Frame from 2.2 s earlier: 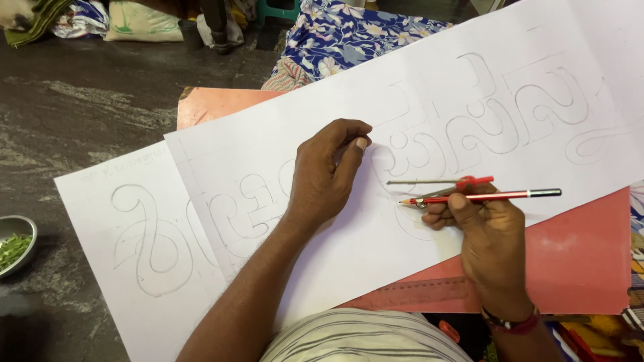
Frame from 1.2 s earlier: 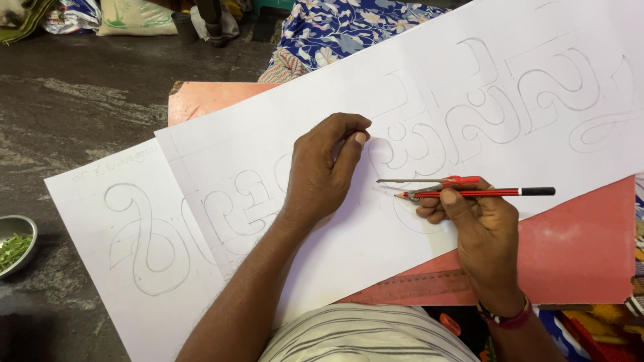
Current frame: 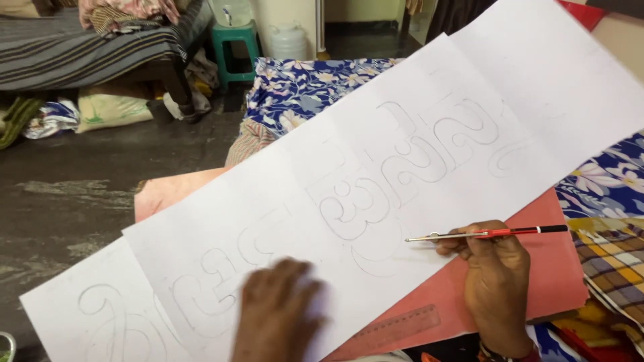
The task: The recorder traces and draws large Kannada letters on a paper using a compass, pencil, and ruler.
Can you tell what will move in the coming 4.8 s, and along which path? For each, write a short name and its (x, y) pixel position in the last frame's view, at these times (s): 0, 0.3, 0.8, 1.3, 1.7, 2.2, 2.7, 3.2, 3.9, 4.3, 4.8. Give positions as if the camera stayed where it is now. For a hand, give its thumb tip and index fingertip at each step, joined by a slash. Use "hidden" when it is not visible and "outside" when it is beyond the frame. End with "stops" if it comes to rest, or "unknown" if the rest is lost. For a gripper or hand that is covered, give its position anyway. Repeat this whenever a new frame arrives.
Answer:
drawing compass with red pencil: (481, 234) (478, 235) (478, 227) (492, 236) (477, 245) (484, 271) (544, 238) hidden hidden hidden (455, 212)
long white sheet with two Kannada words: (377, 186) (382, 187) (359, 209) (367, 203) (382, 197) (369, 190) (391, 204) (492, 255) hidden hidden (581, 272)
long white sheet with looped Kannada lettering: (96, 312) (96, 312) (96, 312) (96, 312) (96, 312) (96, 312) (96, 312) (96, 312) (299, 249) (329, 166) (352, 212)
left hand: (321, 321)/(321, 281) (354, 351)/(360, 291) (343, 330)/(362, 300) (151, 288)/(119, 263) (195, 277)/(186, 247) (225, 255)/(223, 229) (244, 259)/(239, 226) (190, 241)/(169, 215) (186, 223)/(175, 216) (186, 165)/(180, 168) (271, 166)/(265, 179)
right hand: (476, 232)/(467, 232) (475, 229)/(464, 224) (484, 231)/(478, 237) (482, 234)/(473, 235) (473, 241)/(460, 242) (482, 260)/(473, 253) (542, 230)/(530, 225) (463, 281)/(457, 280) (442, 297)/(436, 297) (474, 256)/(466, 255) (450, 210)/(442, 208)

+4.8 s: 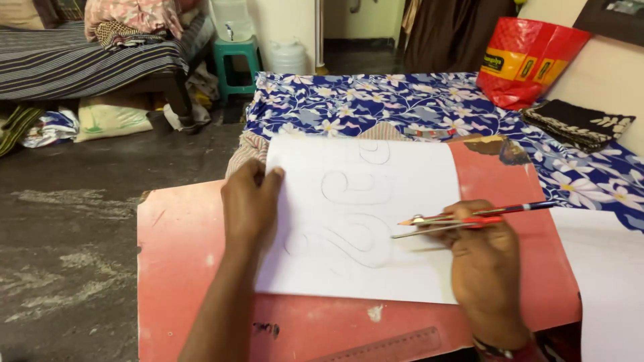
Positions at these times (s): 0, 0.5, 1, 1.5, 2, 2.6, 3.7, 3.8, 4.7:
drawing compass with red pencil: (468, 218) (451, 222) (398, 211) (341, 210) (349, 184) (323, 150) (320, 216) stops
long white sheet with looped Kannada lettering: (360, 216) (364, 221) (358, 222) (358, 222) (360, 226) (344, 204) (331, 205) stops
left hand: (279, 169)/(272, 182) (338, 201)/(328, 182) (380, 226)/(379, 220) (340, 223)/(345, 222) (344, 198)/(345, 199) (322, 171)/(323, 171) (322, 238)/(316, 243) stops
right hand: (463, 215)/(454, 214) (449, 219)/(440, 221) (437, 233)/(435, 220) (444, 251)/(459, 217) (433, 291)/(436, 277) (393, 265)/(395, 250) (390, 259)/(400, 235) (380, 254)/(383, 231) (344, 216)/(334, 206)

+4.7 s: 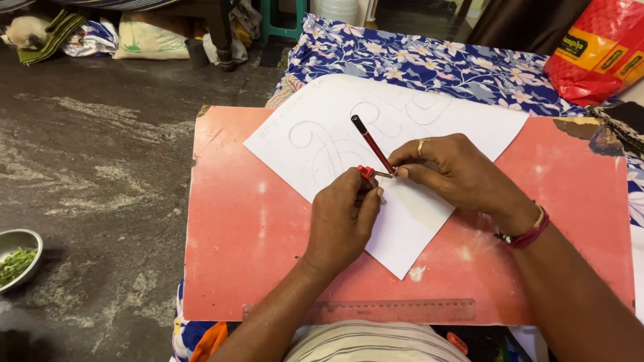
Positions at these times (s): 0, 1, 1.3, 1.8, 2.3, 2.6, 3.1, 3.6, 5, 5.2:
drawing compass with red pencil: (378, 163) (430, 196) (434, 210) (406, 207) (399, 224) (428, 212) (428, 200) (431, 196) (382, 171) (383, 169)
left hand: (379, 189)/(369, 192) (400, 195)/(398, 188) (402, 204)/(407, 198) (393, 209)/(397, 204) (390, 195)/(393, 193) (395, 210)/(404, 199) (396, 209)/(399, 200) (405, 208)/(402, 203) (391, 204)/(381, 206) (392, 202)/(382, 206)
right hand: (403, 171)/(392, 159) (445, 206)/(426, 196) (433, 203)/(419, 182) (420, 205)/(413, 195) (412, 216)/(405, 209) (429, 197)/(412, 190) (452, 199)/(441, 187) (452, 199)/(438, 189) (408, 182)/(397, 173) (408, 182)/(398, 173)

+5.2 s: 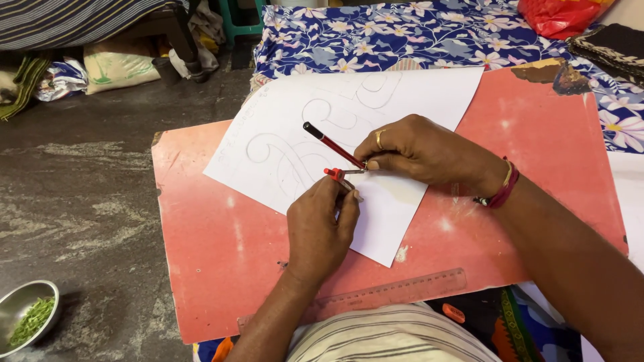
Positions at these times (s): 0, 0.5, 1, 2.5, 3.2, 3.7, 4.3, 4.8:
drawing compass with red pencil: (340, 161) (341, 156) (351, 152) (397, 213) (350, 229) (349, 246) (356, 259) (334, 241)
left hand: (355, 192)/(346, 198) (355, 191)/(347, 196) (358, 188)/(349, 192) (363, 212)/(363, 209) (326, 180)/(327, 175) stops
right hand: (367, 169)/(356, 162) (367, 168)/(357, 160) (370, 168)/(359, 157) (403, 206)/(387, 197) (361, 218)/(347, 213) (362, 236)/(351, 227) (370, 251)/(357, 240) (353, 236)/(341, 228)

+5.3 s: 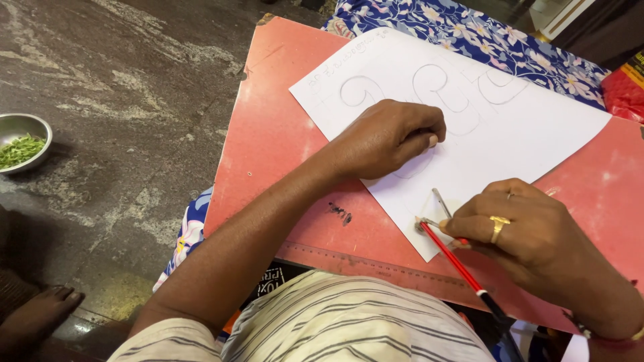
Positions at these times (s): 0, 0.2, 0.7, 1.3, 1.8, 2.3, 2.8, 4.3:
drawing compass with red pencil: (453, 249) (467, 252) (481, 237) (509, 189) (502, 166) (504, 161) (495, 157) (493, 167)
left hand: (431, 142)/(435, 139) (434, 153)/(441, 147) (456, 183)/(471, 175) (465, 188)/(469, 180) (471, 175)/(468, 174) (483, 171)/(474, 176) (511, 161)/(496, 167) (504, 174)/(487, 181)
right hand: (456, 251)/(452, 232) (472, 247)/(459, 234) (487, 230)/(479, 219) (505, 184)/(490, 166) (475, 207)/(476, 196) (483, 201)/(478, 196) (489, 196)/(473, 217) (477, 203)/(469, 204)

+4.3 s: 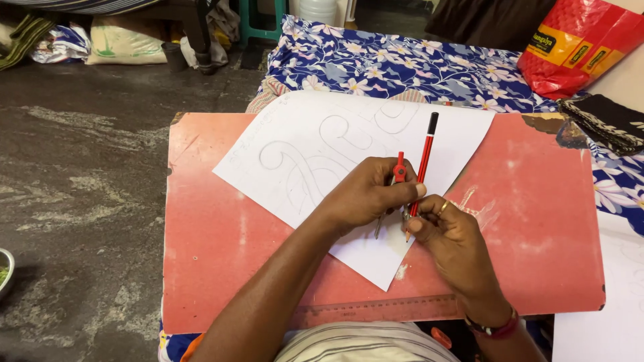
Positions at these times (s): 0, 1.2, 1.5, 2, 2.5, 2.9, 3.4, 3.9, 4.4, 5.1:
drawing compass with red pencil: (413, 183) (376, 168) (346, 152) (330, 184) (348, 178) (351, 178) (352, 180) stops
left hand: (421, 189)/(411, 198) (371, 185)/(376, 184) (346, 178)/(348, 171) (338, 205)/(337, 204) (354, 201)/(349, 205) stops
right hand: (411, 219)/(407, 221) (421, 224)/(417, 208) (403, 281)/(404, 252) (402, 274)/(406, 249) stops

